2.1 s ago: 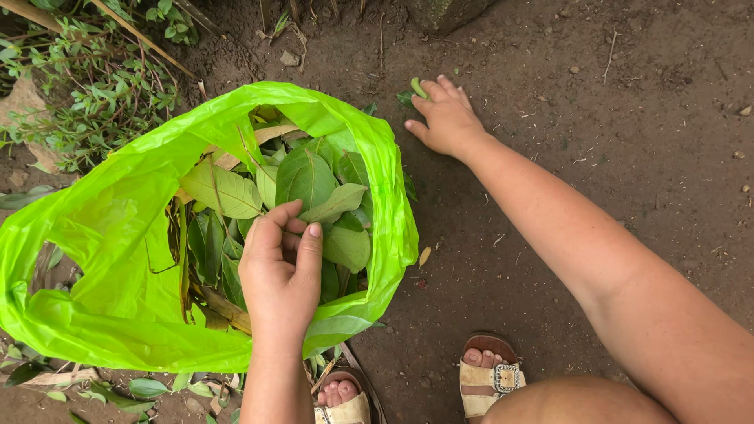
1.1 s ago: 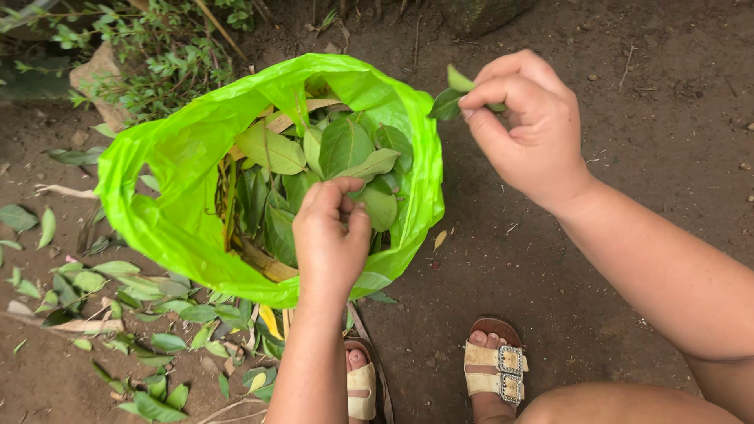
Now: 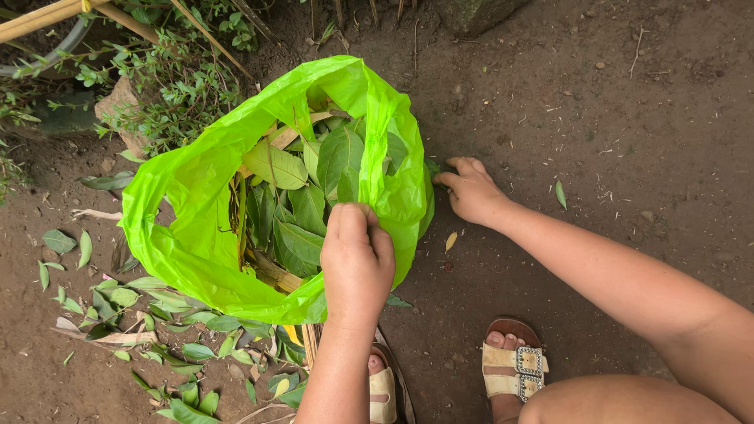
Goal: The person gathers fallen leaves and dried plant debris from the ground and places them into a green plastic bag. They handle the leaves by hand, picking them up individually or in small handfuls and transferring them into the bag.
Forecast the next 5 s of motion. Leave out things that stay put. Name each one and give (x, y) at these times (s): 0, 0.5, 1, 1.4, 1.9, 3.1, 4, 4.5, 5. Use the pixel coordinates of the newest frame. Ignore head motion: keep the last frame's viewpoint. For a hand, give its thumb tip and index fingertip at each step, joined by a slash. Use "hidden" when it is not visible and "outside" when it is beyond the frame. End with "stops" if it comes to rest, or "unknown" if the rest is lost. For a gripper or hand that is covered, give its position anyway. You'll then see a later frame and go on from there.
green plastic bag: (289, 194) (285, 198) (297, 195) (298, 195) (314, 203) (411, 166) (409, 143) (388, 118) (388, 118)
green leaf: (434, 167) (425, 136) (408, 73) hidden hidden hidden hidden hidden hidden
left hand: (373, 228)/(369, 220) (398, 228)/(393, 222) (436, 233)/(431, 214) (361, 228)/(347, 198) (254, 236)/(170, 223) (289, 178)/(290, 164) (293, 173)/(278, 181) (255, 249)/(251, 239) (237, 236)/(235, 227)
right hand: (454, 195)/(436, 179) (445, 195)/(437, 175) (435, 143)/(422, 116) (418, 151)/(428, 101) (410, 173)/(396, 156) (504, 233)/(499, 180) (513, 244)/(504, 186) (480, 269)/(460, 251) (321, 279)/(314, 274)

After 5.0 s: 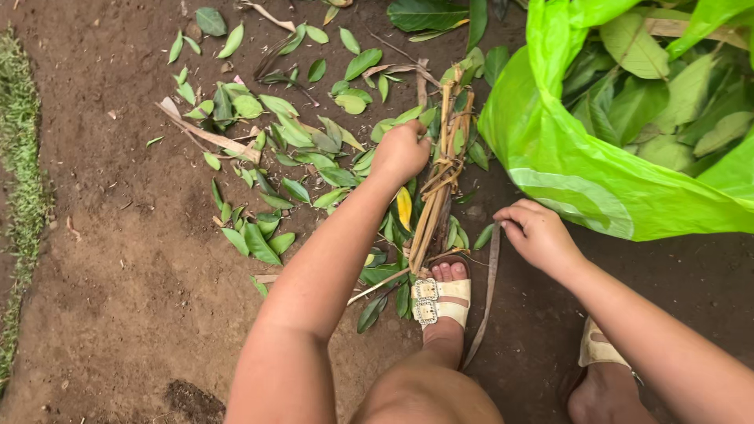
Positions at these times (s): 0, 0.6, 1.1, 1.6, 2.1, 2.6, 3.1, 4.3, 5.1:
long brown dried leaf strip: (490, 289) (490, 285) (466, 245) (455, 148) (464, 189) (489, 188) stops
tan dried leaf strip: (422, 85) (422, 85) (422, 85) (418, 114) (436, 95) (427, 85) (447, 103) stops
dark green leaf: hidden hidden hidden (395, 159) (427, 147) (435, 120) (536, 94) hidden hidden
handful of green leaves: hidden hidden hidden hidden (435, 174) (444, 169) (466, 156) (619, 114) (653, 113)
left hand: (427, 142)/(421, 132) (422, 173)/(410, 121) (414, 196)/(391, 149) (401, 171)/(393, 162) (441, 151)/(446, 141) (440, 130)/(438, 120) (459, 129)/(456, 114) (630, 88)/(637, 70) (629, 66)/(639, 39)
right hand: (506, 226)/(499, 217) (501, 234)/(490, 208) (473, 177)/(458, 162) (482, 109)/(476, 97) (451, 155)/(449, 137) (457, 142)/(456, 129) (554, 100)/(561, 83) (644, 141)/(657, 92) (721, 102)/(728, 80)

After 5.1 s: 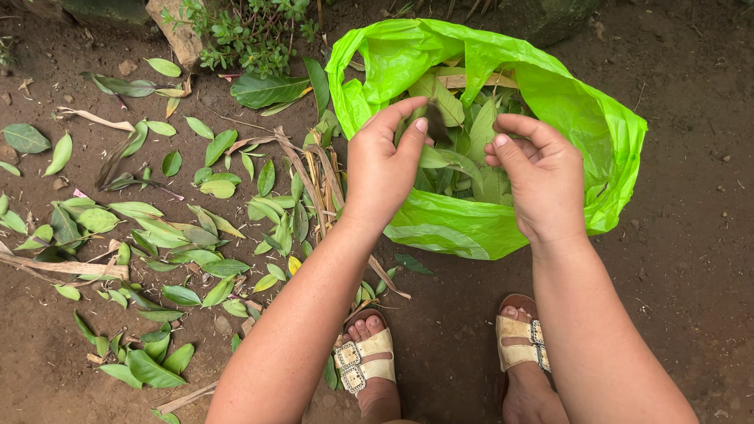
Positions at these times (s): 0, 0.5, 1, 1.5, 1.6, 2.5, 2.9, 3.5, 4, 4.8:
tan dried leaf strip: (300, 172) (300, 172) (300, 172) (308, 181) (310, 184) (321, 197) (331, 183) (357, 173) (462, 149) (432, 110)
left hand: (422, 124)/(423, 100) (440, 127)/(456, 91) (455, 141)/(449, 116) (355, 134)/(350, 129) (326, 154)/(327, 146) (303, 197)/(309, 186) (324, 214)/(315, 198) (347, 213)/(337, 214) (349, 195)/(343, 177) (341, 195)/(338, 177)
right hand: (495, 140)/(494, 121) (474, 161)/(474, 141) (486, 153)/(484, 133) (453, 159)/(452, 151) (429, 170)/(427, 163) (370, 204)/(362, 194) (361, 193)/(355, 170) (345, 198)/(346, 171) (426, 138)/(424, 122) (437, 161)/(431, 148)

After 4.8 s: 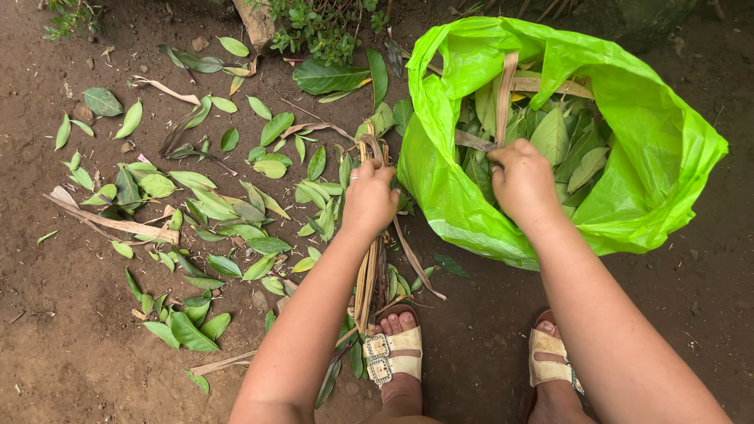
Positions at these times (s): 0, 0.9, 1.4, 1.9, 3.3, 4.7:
long brown dried leaf strip: (401, 236) (377, 219) (361, 165) (341, 177) (391, 110) (490, 106)
left hand: (393, 193)/(392, 175) (372, 198)/(373, 197) (357, 161)/(363, 146) (369, 180)/(376, 163) (396, 196)/(390, 195) (349, 210)/(334, 175)
right hand: (496, 170)/(491, 156) (483, 183)/(488, 163) (473, 177)/(458, 177) (419, 179)/(408, 172) (396, 174)/(398, 137) (468, 160)/(474, 131)

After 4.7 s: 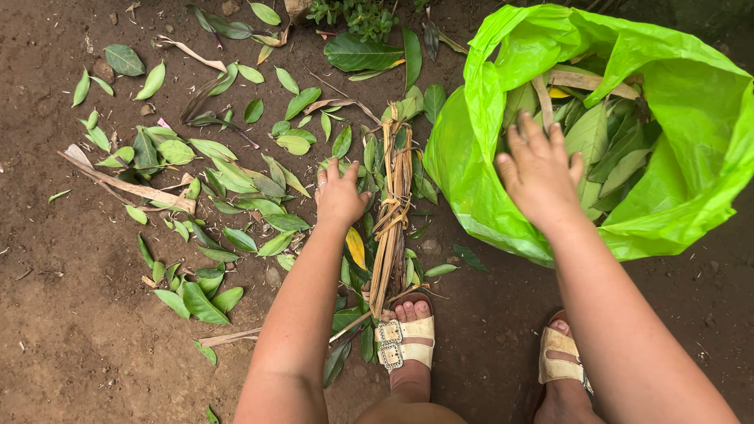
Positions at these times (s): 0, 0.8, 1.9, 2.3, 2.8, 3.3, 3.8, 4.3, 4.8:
long brown dried leaf strip: (543, 104) (506, 94) stops
handful of dark green leaves: hidden hidden (348, 161) (362, 157) (424, 159) (499, 135) (541, 129) (526, 136) (526, 136)
left hand: (369, 199)/(356, 162) (364, 199)/(349, 170) (343, 162)/(338, 153) (364, 155)/(361, 147) (432, 169)/(414, 146) (436, 169)/(429, 130) (372, 158)/(367, 142) (366, 180)/(338, 146) (379, 166)/(348, 130)
right hand: (502, 160)/(510, 130) (487, 196)/(478, 172) (508, 156)/(504, 145) (464, 164)/(461, 156) (432, 170)/(440, 146) (508, 142)/(514, 132) (566, 133)/(581, 104) (569, 136)/(575, 125) (577, 139)/(581, 128)

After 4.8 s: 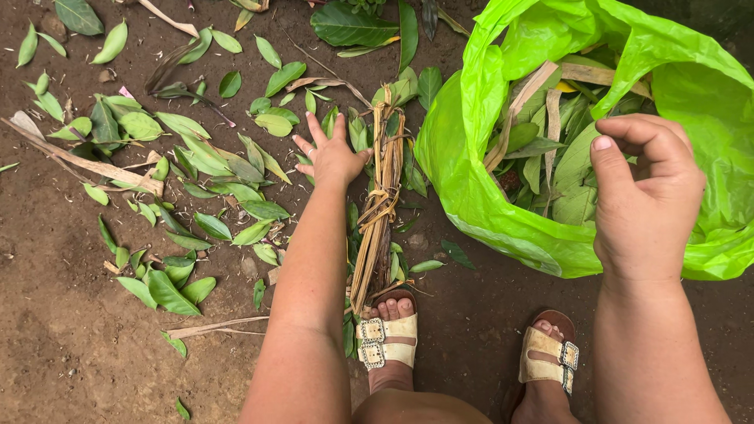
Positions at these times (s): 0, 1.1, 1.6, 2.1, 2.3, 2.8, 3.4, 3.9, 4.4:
handful of light green leaves: (330, 121) (355, 122) (410, 125) (460, 137) (520, 121) (575, 118) hidden hidden hidden
curled brown dried leaf: (315, 81) (323, 69) (306, 68) stops
left hand: (371, 155)/(338, 114) (367, 126)/(357, 122) (418, 141)/(407, 132) (458, 172)/(443, 161) (444, 165)/(435, 156) (511, 161)/(506, 158) (601, 156)/(618, 150) (579, 146)/(587, 133) (575, 144)/(582, 128)
right hand: (596, 143)/(602, 131) (571, 137)/(574, 133) (457, 157)/(463, 125) (471, 151)/(490, 128) (528, 130)/(555, 105) (583, 129)/(607, 108) (593, 141)/(628, 107) (595, 141)/(625, 109) (585, 141)/(602, 120)

